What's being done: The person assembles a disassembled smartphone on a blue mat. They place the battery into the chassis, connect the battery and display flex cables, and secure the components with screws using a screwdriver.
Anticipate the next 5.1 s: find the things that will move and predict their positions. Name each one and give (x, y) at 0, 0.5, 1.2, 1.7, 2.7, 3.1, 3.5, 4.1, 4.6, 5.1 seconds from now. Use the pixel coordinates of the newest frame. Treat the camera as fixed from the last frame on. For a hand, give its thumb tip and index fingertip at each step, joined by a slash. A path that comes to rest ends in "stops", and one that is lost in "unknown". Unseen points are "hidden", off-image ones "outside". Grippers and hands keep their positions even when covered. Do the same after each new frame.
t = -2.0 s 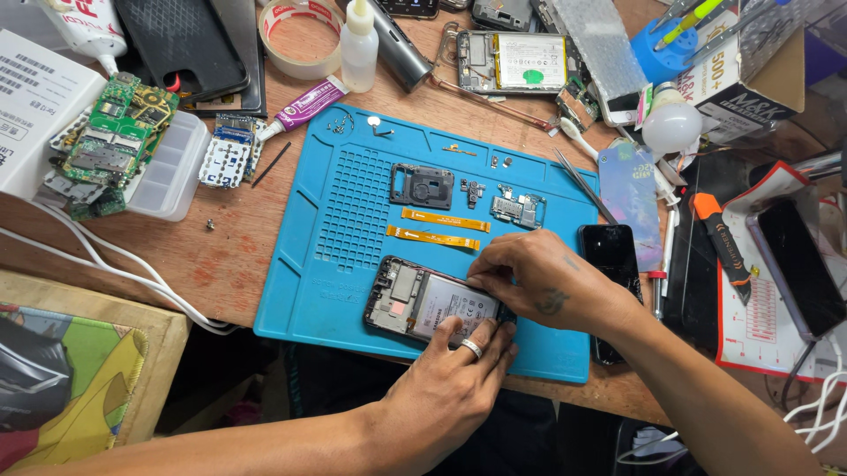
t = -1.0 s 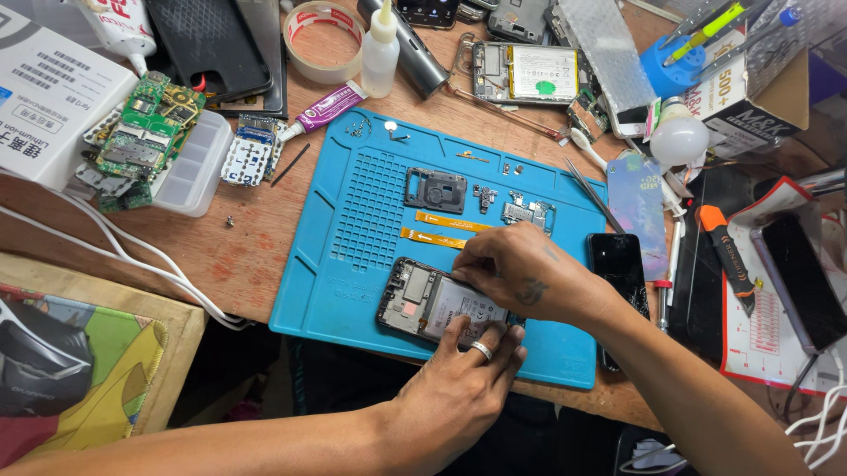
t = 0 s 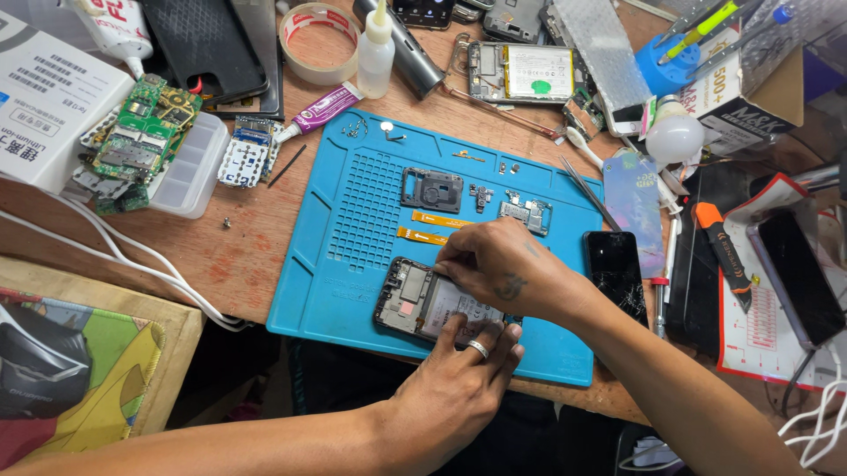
orange flex cable: (423, 237) (423, 237) (423, 237) (423, 237) (486, 291) (508, 308) (499, 306) stops
left hand: (475, 409)/(516, 347) (475, 408)/(519, 347) (492, 393)/(512, 353) (484, 393)/(516, 339) (492, 384)/(505, 355) (492, 319)/(506, 291) (479, 316)/(491, 296) (489, 319)/(488, 302) stops
right hand: (439, 270)/(438, 264) (561, 256)/(560, 244) (578, 253)/(582, 242) (509, 255)/(508, 240) (533, 316)/(543, 294) (516, 328)/(524, 306) (513, 329)/(519, 304) (542, 329)/(537, 309) (532, 339)/(525, 317) (527, 340)/(513, 315)

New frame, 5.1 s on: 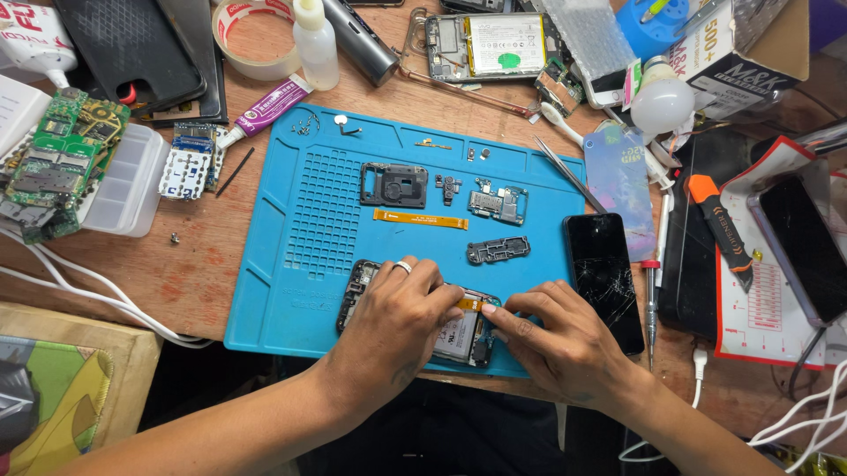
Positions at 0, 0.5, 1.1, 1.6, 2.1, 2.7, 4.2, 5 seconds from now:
orange flex cable: (420, 218) (420, 218) (420, 218) (420, 218) (420, 218) (420, 218) (478, 309) (466, 318)
left hand: (460, 314)/(453, 302) (452, 313)/(455, 301) (448, 311)/(453, 299) (450, 311)/(459, 293) (456, 314)/(453, 290) (466, 382)/(466, 368) (439, 319)/(470, 300) (441, 330)/(447, 316)
right hand: (501, 335)/(482, 310) (495, 337)/(488, 308) (499, 333)/(483, 309) (496, 336)/(483, 308) (492, 339)/(483, 310) (500, 269)/(500, 247) (485, 312)/(494, 318) (505, 339)/(501, 323)

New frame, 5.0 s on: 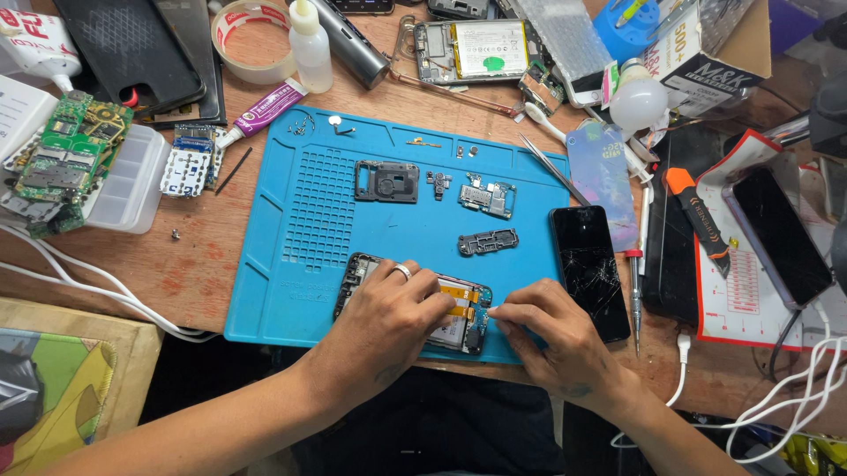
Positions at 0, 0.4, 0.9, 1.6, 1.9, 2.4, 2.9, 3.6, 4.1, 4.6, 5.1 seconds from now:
orange flex cable: (458, 311) (460, 312) (458, 312) (457, 312) (457, 311) (457, 311) (425, 302) stops
black plastic speaker cover: (487, 242) (487, 242) (487, 242) (487, 242) (487, 242) (487, 242) (475, 248) (513, 311) (490, 320) (483, 318) (480, 311)
left hand: (433, 323)/(440, 309) (437, 321)/(443, 309) (435, 321)/(440, 311) (429, 321)/(433, 312) (429, 321)/(431, 313) (441, 322)/(434, 309) (439, 294)/(433, 289) (456, 334)/(453, 322) (462, 358)/(444, 345) (461, 354)/(442, 343) (445, 364)/(469, 334)
right hand: (496, 331)/(492, 315) (491, 332)/(486, 314) (491, 334)/(469, 315) (490, 347)/(471, 315) (488, 352)/(470, 317) (488, 346)/(475, 313) (483, 267)/(476, 238) (523, 315)/(515, 272) (499, 331)/(492, 284) (489, 333)/(486, 283) (482, 329)/(480, 279)

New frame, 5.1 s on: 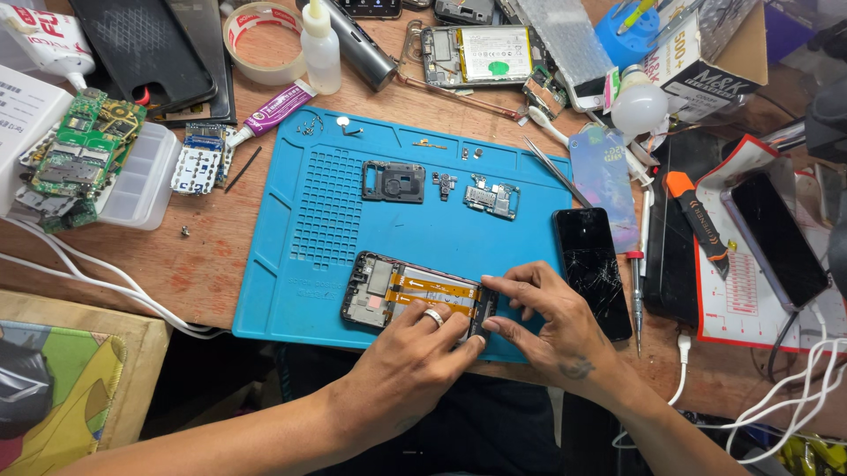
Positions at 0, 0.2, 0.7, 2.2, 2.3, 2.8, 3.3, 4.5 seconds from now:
open smartphone chassis with battery: (417, 300) (417, 300) (414, 297) (417, 306) (412, 304) (416, 304) (415, 300) (397, 278)
black plastic speaker cover: (484, 312) (483, 312) (481, 310) (471, 289) stops
silver screwdriver with red cap: (638, 300) (638, 300) (638, 300) (638, 300) (638, 300) (643, 263) (631, 258) (526, 221)
left hand: (449, 365)/(473, 336) (453, 365)/(471, 336) (458, 365)/(478, 337) (455, 366)/(478, 339) (455, 361)/(477, 339) (454, 362)/(479, 339) (450, 352)/(484, 329) (445, 359)/(459, 299)
right hand: (486, 330)/(484, 281) (485, 327)/(487, 286) (494, 327)/(478, 301) (610, 222)/(606, 208) (665, 221)/(661, 206) (629, 263)/(640, 254) (621, 267)/(624, 245) (515, 237)/(553, 178)

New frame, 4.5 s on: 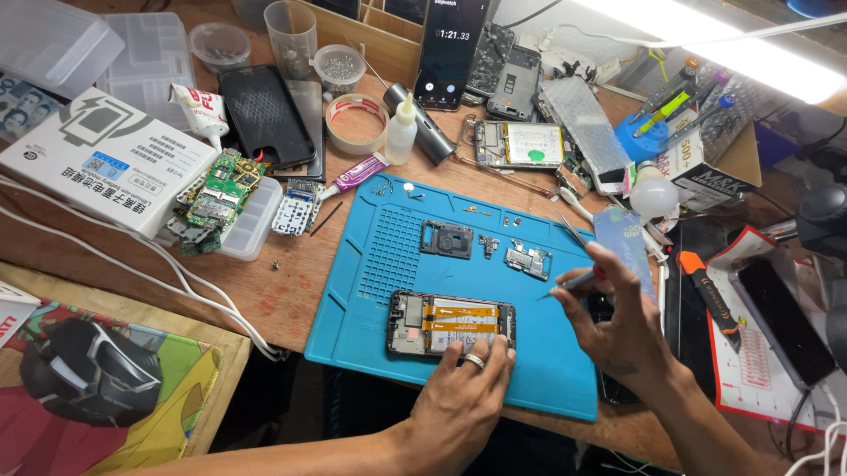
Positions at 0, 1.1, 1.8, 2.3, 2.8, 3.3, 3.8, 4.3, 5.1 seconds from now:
silver screwdriver with red cap: (574, 282) (410, 169) (418, 167) (461, 194) (621, 277) (708, 360) (726, 373) (741, 375) (653, 337)
bunch of tiny screws: (381, 189) (381, 189) (381, 189) (381, 189) (384, 190) (388, 191) hidden hidden (516, 306)
left hand: (492, 407)/(507, 350) (501, 415)/(501, 360) (501, 416)/(501, 361) (497, 405)/(501, 354) (386, 198)/(382, 192) (395, 189)/(385, 184) (387, 186)/(379, 192) (485, 261)/(488, 266) (518, 293)/(532, 284)
right hand: (558, 297)/(594, 249) (410, 183)/(426, 128) (411, 183)/(432, 129) (452, 212)/(487, 151) (584, 292)/(654, 238) (662, 367)/(750, 325) (674, 379)/(762, 338) (684, 382)/(780, 342) (608, 352)/(668, 305)

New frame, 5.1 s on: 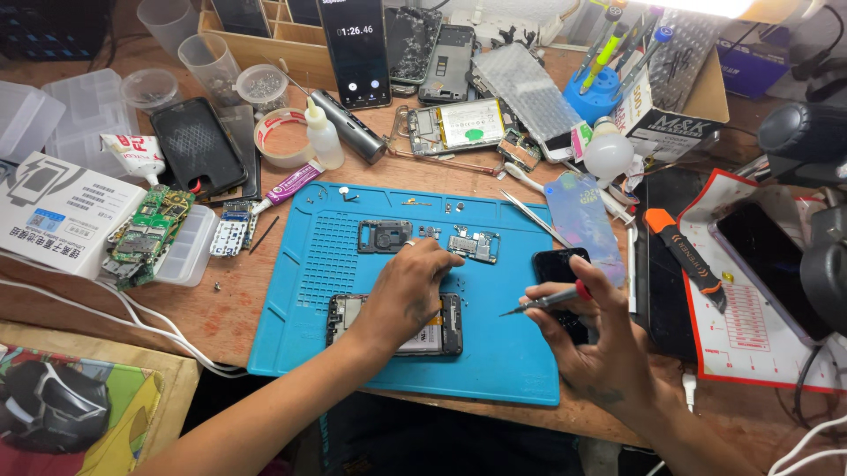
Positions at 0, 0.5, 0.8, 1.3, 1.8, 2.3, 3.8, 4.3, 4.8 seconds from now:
silver screwdriver with red cap: (548, 300) (490, 288) (493, 286) (498, 291) (491, 295) (489, 294) (455, 305) (456, 314) (460, 323)
left hand: (443, 271)/(458, 260) (458, 369)/(446, 291) (451, 369)/(444, 295) (452, 364)/(443, 297) stops
right hand: (532, 320)/(577, 264) (483, 306)/(496, 254) (487, 304)/(499, 253) (488, 313)/(511, 258) (482, 316)/(504, 262) (478, 316)/(499, 261) (462, 323)/(456, 287) (460, 328)/(457, 290) (453, 327)/(445, 293)

